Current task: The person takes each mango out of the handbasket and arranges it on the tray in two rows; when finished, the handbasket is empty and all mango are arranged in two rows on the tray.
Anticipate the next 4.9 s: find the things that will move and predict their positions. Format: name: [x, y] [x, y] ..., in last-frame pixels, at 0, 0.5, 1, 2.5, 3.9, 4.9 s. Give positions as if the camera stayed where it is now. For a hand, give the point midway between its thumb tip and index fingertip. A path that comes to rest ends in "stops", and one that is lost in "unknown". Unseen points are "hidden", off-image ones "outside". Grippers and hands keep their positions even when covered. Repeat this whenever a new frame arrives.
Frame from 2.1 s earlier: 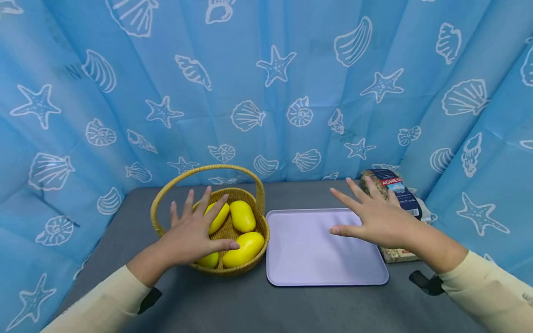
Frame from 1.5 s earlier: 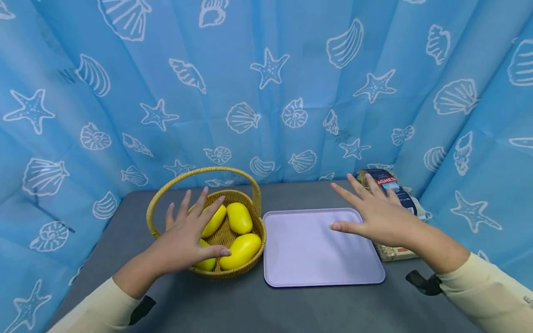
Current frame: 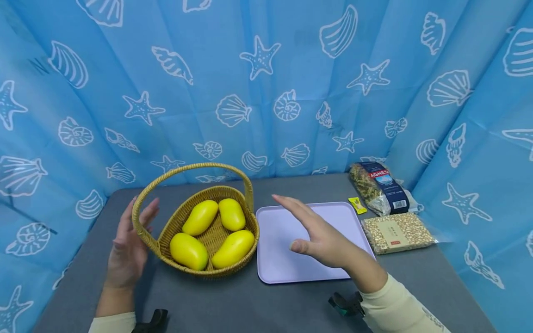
yellow mango: [233, 249] [233, 249] [233, 249] [216, 250] [263, 214] [287, 216]
left hand: [136, 214] [171, 228] [179, 236] stops
right hand: [285, 216] [258, 222] [235, 216] [219, 249] [267, 213] [290, 211]

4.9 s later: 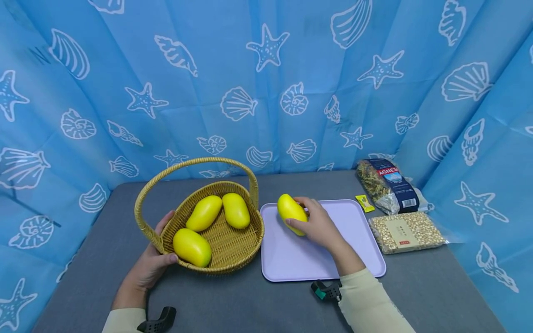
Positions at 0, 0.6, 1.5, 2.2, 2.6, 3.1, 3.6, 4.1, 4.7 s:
right hand: [296, 208] [300, 212] [300, 212] [306, 195] [304, 190] [289, 198] [261, 220] [227, 235] [204, 232]

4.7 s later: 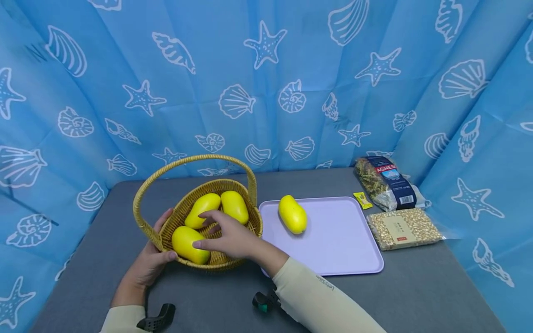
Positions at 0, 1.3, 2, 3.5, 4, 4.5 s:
yellow mango: [191, 244] [190, 247] [193, 234] [265, 220] [294, 214] [314, 204]
right hand: [203, 229] [196, 243] [199, 234] [271, 222] [300, 216] [322, 206]

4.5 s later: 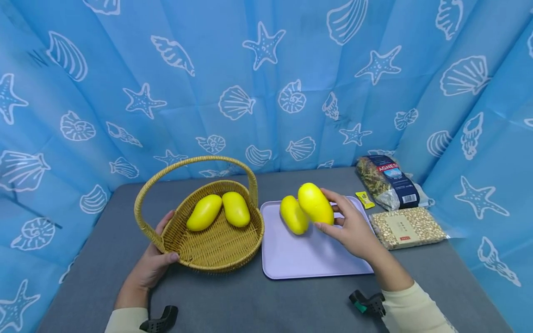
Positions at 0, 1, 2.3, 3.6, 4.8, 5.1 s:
yellow mango: [316, 204] [326, 209] [322, 210] stops
right hand: [323, 206] [333, 209] [332, 208] [329, 198] [251, 218] [240, 213]

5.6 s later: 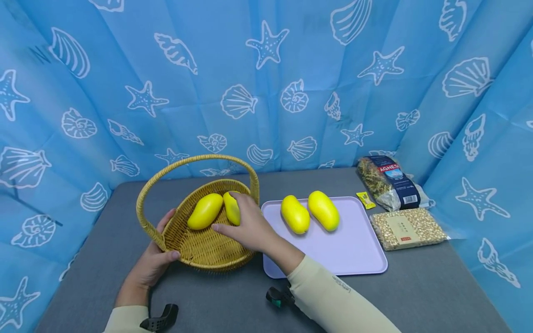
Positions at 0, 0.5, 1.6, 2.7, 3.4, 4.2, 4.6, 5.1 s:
yellow mango: [234, 208] [228, 209] [219, 213] [218, 215] [244, 230] [285, 246] [297, 252] [298, 255]
right hand: [227, 208] [222, 210] [227, 212] [222, 215] [248, 230] [288, 246] [300, 252] [301, 254]

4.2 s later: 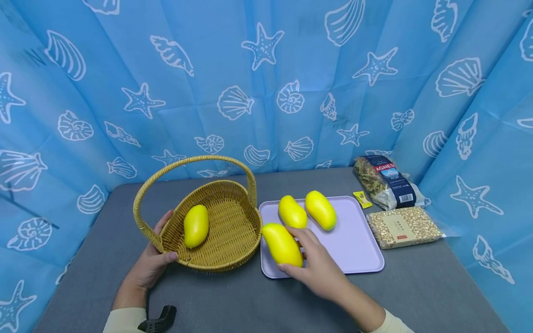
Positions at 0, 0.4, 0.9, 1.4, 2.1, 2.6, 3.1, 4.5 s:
yellow mango: [282, 246] [295, 251] stops
right hand: [286, 246] [298, 251] [298, 253] [300, 252] [299, 252] [299, 252] [297, 252] [302, 254]

